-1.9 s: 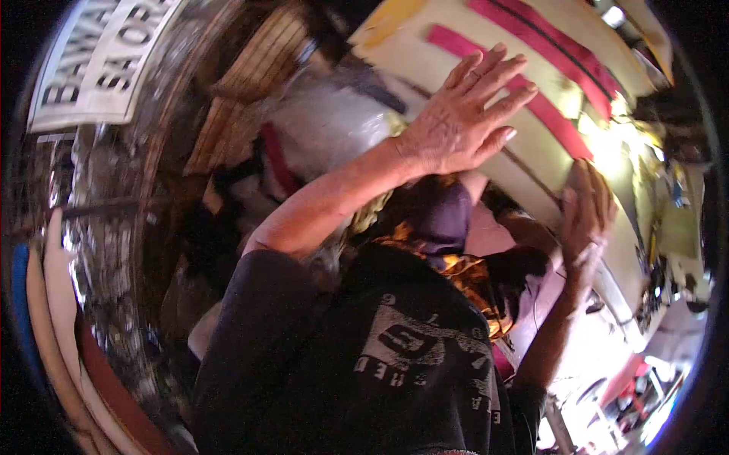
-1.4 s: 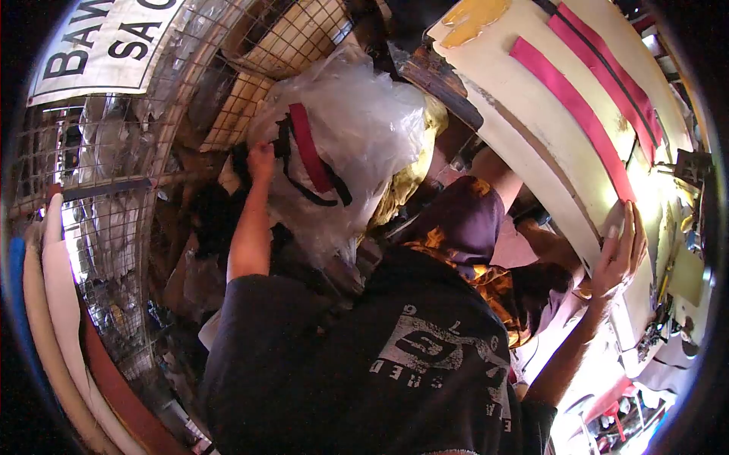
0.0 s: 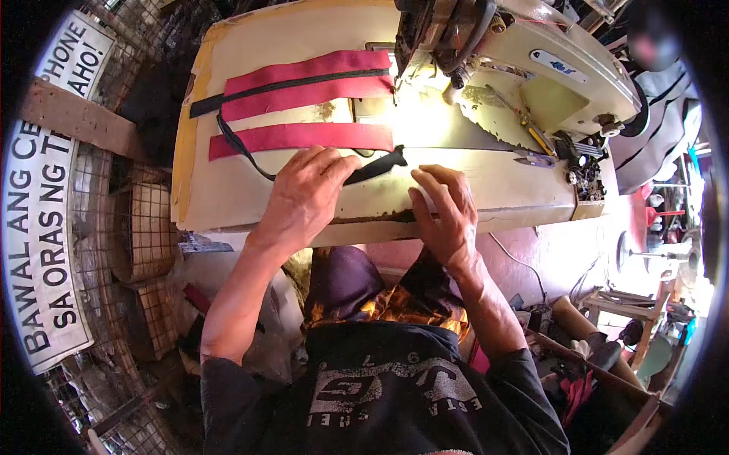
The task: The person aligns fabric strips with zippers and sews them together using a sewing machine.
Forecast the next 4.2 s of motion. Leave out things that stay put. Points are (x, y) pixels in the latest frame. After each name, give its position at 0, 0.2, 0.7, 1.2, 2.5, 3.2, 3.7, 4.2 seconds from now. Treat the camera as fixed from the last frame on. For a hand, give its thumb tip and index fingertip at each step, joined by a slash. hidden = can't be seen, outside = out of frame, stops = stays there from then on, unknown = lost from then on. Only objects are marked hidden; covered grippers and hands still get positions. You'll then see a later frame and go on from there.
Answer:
pink fabric strip: (301, 135) (301, 135) (287, 130) (304, 136) (298, 132) (301, 127) (300, 126) (281, 133)
black zipper: (269, 176) (271, 170) (265, 154) (299, 150) (288, 156) (294, 159) (293, 159) (352, 151)
left hand: (342, 174)/(350, 164) (354, 157)/(352, 151) (360, 133)/(370, 119) (385, 150)/(396, 128) (390, 133)/(392, 113) (400, 121)/(398, 116) (405, 117)/(395, 106) (379, 121)/(377, 105)
right hand: (414, 195)/(413, 174) (400, 196)/(397, 168) (393, 193)/(398, 159) (394, 191)/(398, 153) (404, 121)/(402, 122) (419, 126)/(420, 124) (418, 163)/(411, 136) (416, 168)/(409, 145)

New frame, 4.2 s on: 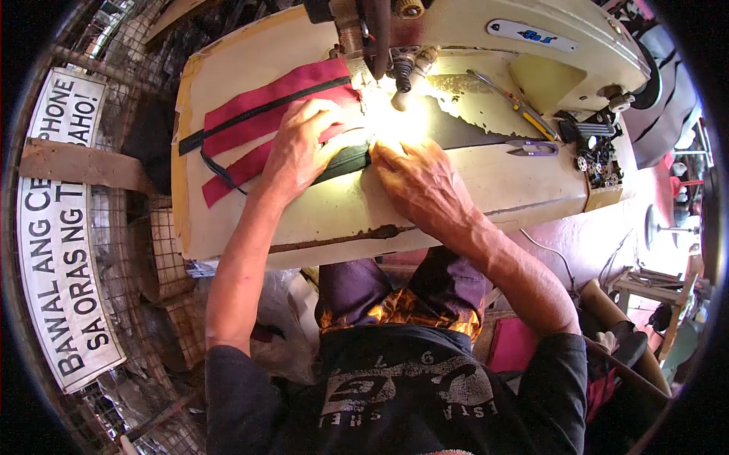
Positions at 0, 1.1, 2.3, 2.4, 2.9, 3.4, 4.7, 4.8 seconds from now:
pink fabric strip: (260, 159) (273, 160) stops
black zipper: (319, 173) (258, 189) (261, 188) (262, 189) (262, 185) (261, 187) (266, 180) (265, 182)
left hand: (345, 136)/(340, 119) (347, 162)/(368, 135) (350, 162)/(368, 137) (349, 162)/(368, 138) (358, 162)/(370, 139) (360, 166)/(370, 142) stops
right hand: (389, 181)/(378, 157) (385, 173)/(376, 145) (400, 162)/(380, 142) (400, 165)/(379, 141) (398, 163)/(380, 140) (405, 150)/(390, 139) (390, 176)/(390, 142) (395, 169)/(396, 138)

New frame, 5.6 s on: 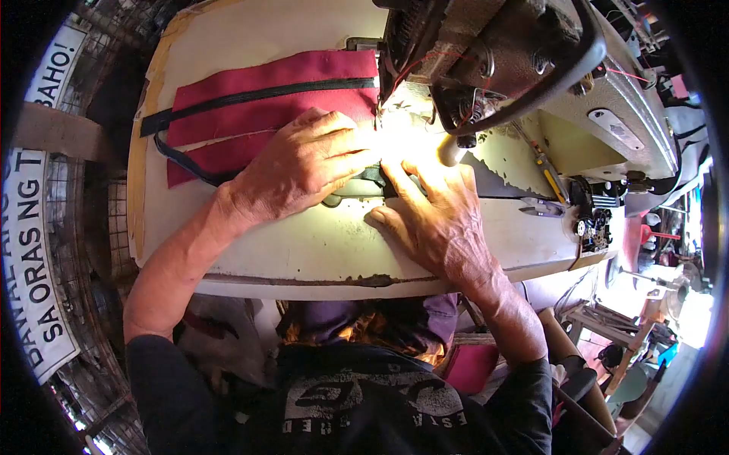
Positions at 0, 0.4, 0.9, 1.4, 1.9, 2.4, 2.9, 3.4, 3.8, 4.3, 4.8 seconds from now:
pink fabric strip: (245, 151) (248, 139) (247, 128) (244, 126) (245, 127) (256, 124) (256, 129) (256, 130) stops
black zipper: (223, 179) (224, 169) (223, 155) (220, 154) (217, 158) (225, 159) stops
purple thread snips: (542, 208) (542, 208) (542, 208) (542, 208) (545, 193) hidden hidden hidden hidden hidden hidden
left hand: (348, 174)/(373, 155) (348, 166)/(372, 149) (346, 160)/(364, 141) (349, 149)/(366, 133) (352, 144)/(371, 133) (354, 140)/(373, 131) (349, 139)/(370, 130) (353, 140)/(372, 129) (355, 139)/(372, 130) (350, 135)/(371, 127) (346, 132)/(369, 125)
right hand: (373, 217)/(389, 165) (368, 209)/(387, 156) (370, 195)/(388, 142) (399, 203)/(406, 156) (522, 194)/(521, 176) (431, 149)/(440, 137) (417, 146)/(423, 144) (415, 154)/(416, 151) (424, 144)/(424, 136) (419, 143)/(418, 133) (419, 141)/(416, 128)

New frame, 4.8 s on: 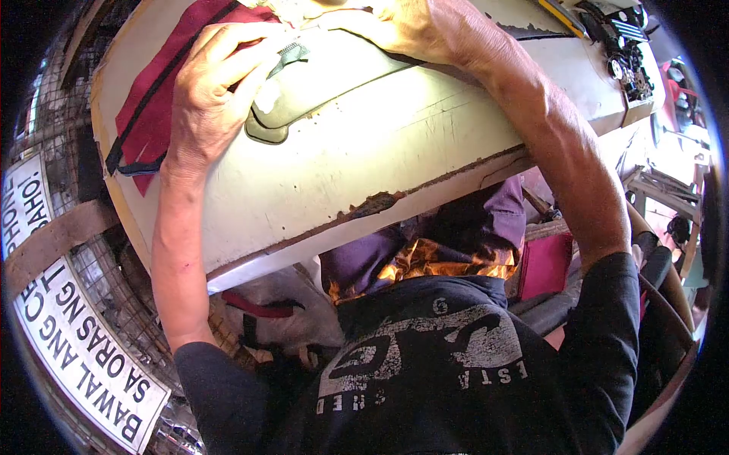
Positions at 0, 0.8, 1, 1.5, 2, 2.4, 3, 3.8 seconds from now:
pink fabric strip: (164, 125) (162, 124) (160, 125) (159, 128) (161, 135) (156, 127) (158, 120) (194, 161)
black zipper: (154, 166) (151, 166) (149, 167) (149, 170) (154, 176) (152, 171) (155, 164) (184, 209)
purple thread snips: hidden hidden hidden hidden hidden (458, 12) (494, 26) (494, 26)
left hand: (260, 58)/(277, 36) (261, 59)/(279, 36) (261, 62)/(280, 41) (268, 68)/(272, 44) (263, 81)/(277, 41) (272, 63)/(268, 37) (264, 59)/(268, 32) (278, 77)/(277, 54)
right hand: (339, 16)/(325, 5) (344, 19)/(326, 6) (353, 16)/(331, 2) (349, 18)/(324, 5) (365, 32)/(341, 15) (484, 33)/outside unknown

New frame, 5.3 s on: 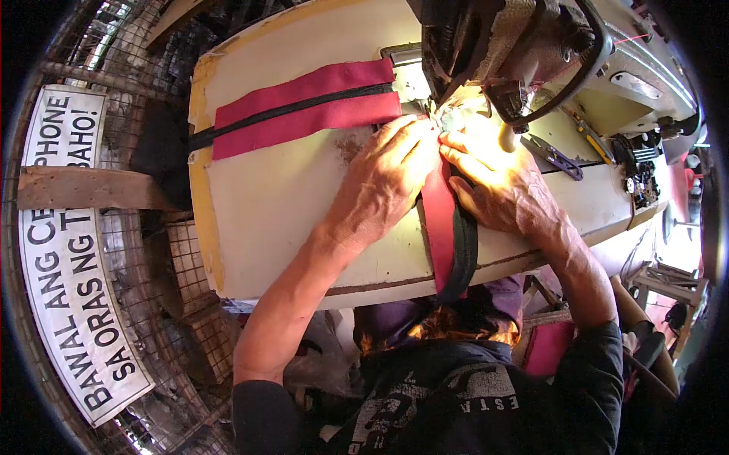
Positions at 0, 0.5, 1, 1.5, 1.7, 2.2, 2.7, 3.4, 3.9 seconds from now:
pink fabric strip: (439, 210) (436, 212) (434, 210) (440, 221) (441, 222) (440, 226) (443, 230) (445, 215) (442, 212)
black zipper: (465, 233) (469, 245) (470, 228) (476, 249) (476, 247) (477, 251) (475, 245) (477, 222) (475, 215)
left hand: (425, 166)/(434, 137) (425, 173)/(433, 147) (427, 292)/(449, 262) (422, 289)/(454, 270) (420, 289)/(455, 270) (429, 291)/(451, 270) (418, 284)/(446, 260) (448, 226)/(452, 184) (449, 238)/(455, 195)
right hand: (456, 179)/(446, 149) (465, 207)/(452, 176) (484, 273)/(471, 254) (483, 273)/(467, 256) (482, 272)/(468, 256) (482, 271)/(470, 258) (481, 274)/(465, 258) (486, 288)/(470, 252) (483, 275)/(467, 244)

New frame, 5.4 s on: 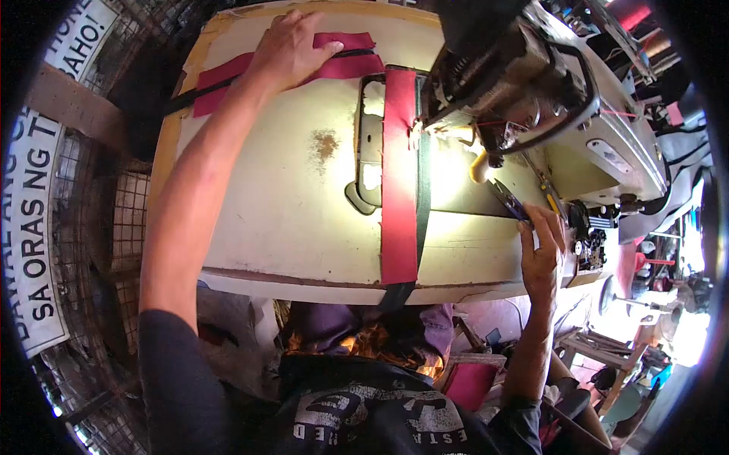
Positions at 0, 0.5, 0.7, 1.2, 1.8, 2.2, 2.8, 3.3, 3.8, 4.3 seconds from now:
pink fabric panel with zipper: (285, 64) (282, 134) (279, 135) (276, 147) (297, 173) (304, 179) (303, 185) (288, 135) (503, 367) (538, 431)
purple thread snips: (510, 202) (416, 185) (392, 135) (390, 86) (390, 58) (399, 53) (404, 43) (520, 215) (536, 228) (536, 228)
left hand: (334, 43)/(319, 17) (316, 76)/(309, 67) (314, 75)/(309, 62) (312, 75)/(309, 63) (332, 111)/(316, 92) (338, 108)/(327, 95) (339, 109)/(328, 99) (309, 124)/(307, 99) (415, 295)/(427, 265) (250, 157)/(260, 144)
right hand: (527, 226)/(532, 202) (430, 220)/(429, 180) (390, 160)/(398, 137) (384, 109)/(393, 98) (382, 81)/(392, 71) (382, 55)/(389, 45) (392, 51)/(393, 40) (508, 243)/(532, 224) (493, 394)/(501, 381) (546, 450)/(542, 449)

